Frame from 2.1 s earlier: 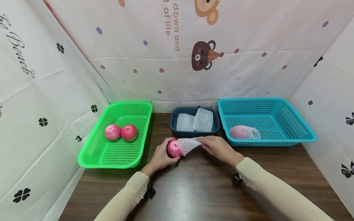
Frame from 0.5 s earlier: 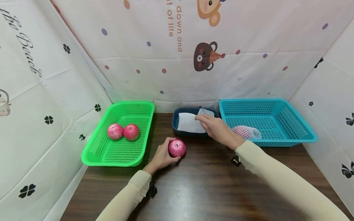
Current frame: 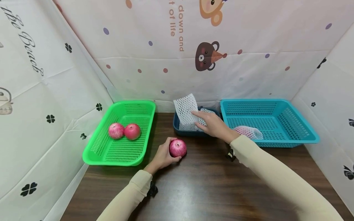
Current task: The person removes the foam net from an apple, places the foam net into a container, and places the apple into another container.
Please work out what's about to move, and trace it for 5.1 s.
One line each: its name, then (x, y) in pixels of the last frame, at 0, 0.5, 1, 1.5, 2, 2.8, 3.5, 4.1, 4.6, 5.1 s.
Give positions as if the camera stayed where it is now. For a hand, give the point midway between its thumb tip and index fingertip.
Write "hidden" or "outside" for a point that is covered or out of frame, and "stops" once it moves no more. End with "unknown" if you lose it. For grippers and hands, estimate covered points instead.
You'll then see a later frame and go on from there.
white foam net: (186, 109) (188, 110) (185, 113) (185, 116) (186, 117) (185, 117) (185, 119) (186, 118) stops
right hand: (194, 119) (193, 119) (190, 121) (189, 124) (190, 121) (181, 125) (182, 126) (183, 126) (184, 128) (186, 135)

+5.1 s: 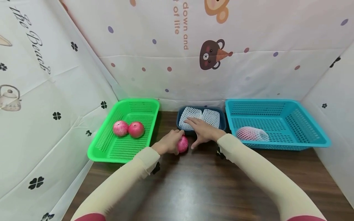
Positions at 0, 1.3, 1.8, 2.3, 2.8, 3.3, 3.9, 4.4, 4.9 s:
red apple: (181, 144) (168, 128) (157, 123) (146, 121) (137, 122) (130, 124) (122, 126) (123, 130) (123, 135)
left hand: (181, 145) (168, 129) (158, 125) (148, 123) (138, 124) (130, 126) (121, 128) (120, 129) (119, 137)
right hand: (188, 134) (177, 133) (168, 134) (159, 133) (153, 133) (151, 133) stops

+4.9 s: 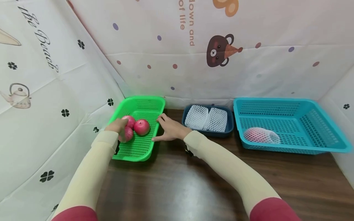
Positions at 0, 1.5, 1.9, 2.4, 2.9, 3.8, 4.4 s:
left hand: (125, 135) (127, 135) (128, 129) (134, 117) (143, 109) (150, 106) (163, 106)
right hand: (154, 131) (154, 130) (154, 131) (154, 130) (154, 130) (171, 122) (189, 115)

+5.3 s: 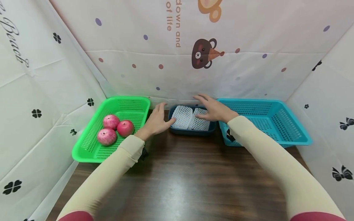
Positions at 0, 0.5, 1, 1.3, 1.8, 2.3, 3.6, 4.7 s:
apple wrapped in foam net: (240, 132) (240, 132) (240, 132) (240, 132) (240, 132) (240, 132) (233, 132) (232, 132)
left hand: (171, 110) (186, 116) (201, 122) (208, 124) (218, 128) (224, 130) (227, 132) (227, 132)
right hand: (195, 106) (204, 105) (211, 105) (214, 105) (221, 108) (229, 114) (232, 131) (235, 133)

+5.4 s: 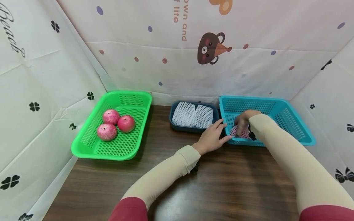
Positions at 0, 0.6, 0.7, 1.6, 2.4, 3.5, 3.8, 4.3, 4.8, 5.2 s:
apple wrapped in foam net: (240, 131) (241, 129) (241, 128) (240, 121) (243, 119) (240, 119) (238, 119) (232, 122) (223, 125) (214, 128)
left hand: (231, 131) (231, 130) (230, 130) (224, 129) (215, 128) (201, 127) (198, 128) (193, 129) (189, 129) (184, 129)
right hand: (238, 132) (238, 128) (238, 127) (242, 122) (243, 120) (240, 119) (238, 120) (231, 122) (222, 124) (213, 127)

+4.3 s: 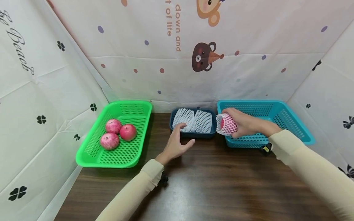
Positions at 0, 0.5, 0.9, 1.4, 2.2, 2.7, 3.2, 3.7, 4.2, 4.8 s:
apple wrapped in foam net: (227, 125) (219, 127) (210, 131) (202, 135) (193, 140) (191, 144) (190, 148) stops
left hand: (192, 133) (187, 134) (183, 134) (179, 136) (176, 137) (176, 138) stops
right hand: (228, 125) (219, 127) (210, 130) (202, 135) (194, 140) (191, 143) (190, 148) stops

